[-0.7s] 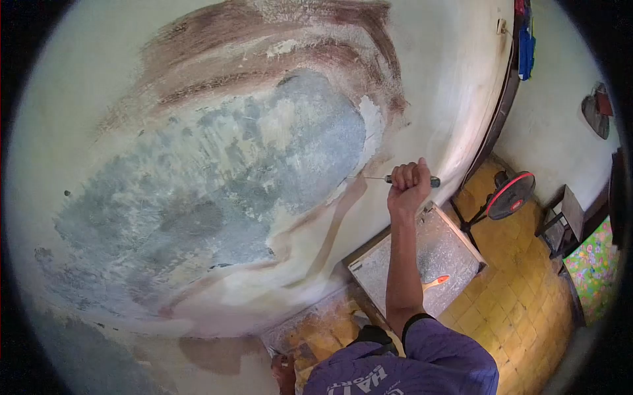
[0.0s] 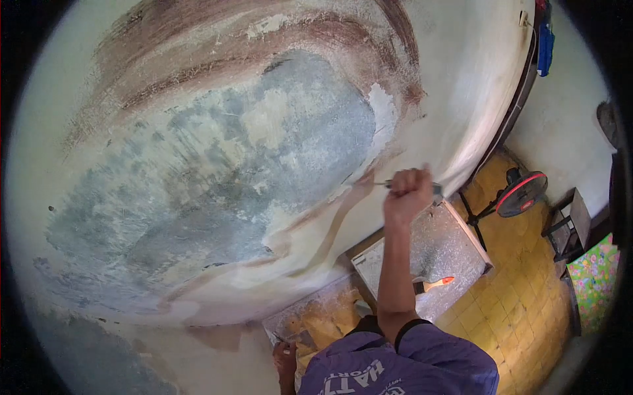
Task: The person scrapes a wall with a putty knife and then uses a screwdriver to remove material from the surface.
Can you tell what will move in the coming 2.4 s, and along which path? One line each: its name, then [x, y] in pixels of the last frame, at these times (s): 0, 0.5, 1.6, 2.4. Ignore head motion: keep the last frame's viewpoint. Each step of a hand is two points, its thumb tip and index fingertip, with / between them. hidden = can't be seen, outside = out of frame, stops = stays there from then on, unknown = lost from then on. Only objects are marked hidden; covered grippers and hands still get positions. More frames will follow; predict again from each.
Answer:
putty knife with dark green handle: [404, 186] [401, 190] [371, 201] [384, 203]
left hand: [295, 344]/[291, 349] [298, 345]/[292, 348] [298, 353]/[293, 356] [297, 360]/[291, 362]
right hand: [427, 164]/[418, 188] [426, 168]/[415, 193] [403, 177]/[393, 204] [421, 182]/[408, 211]

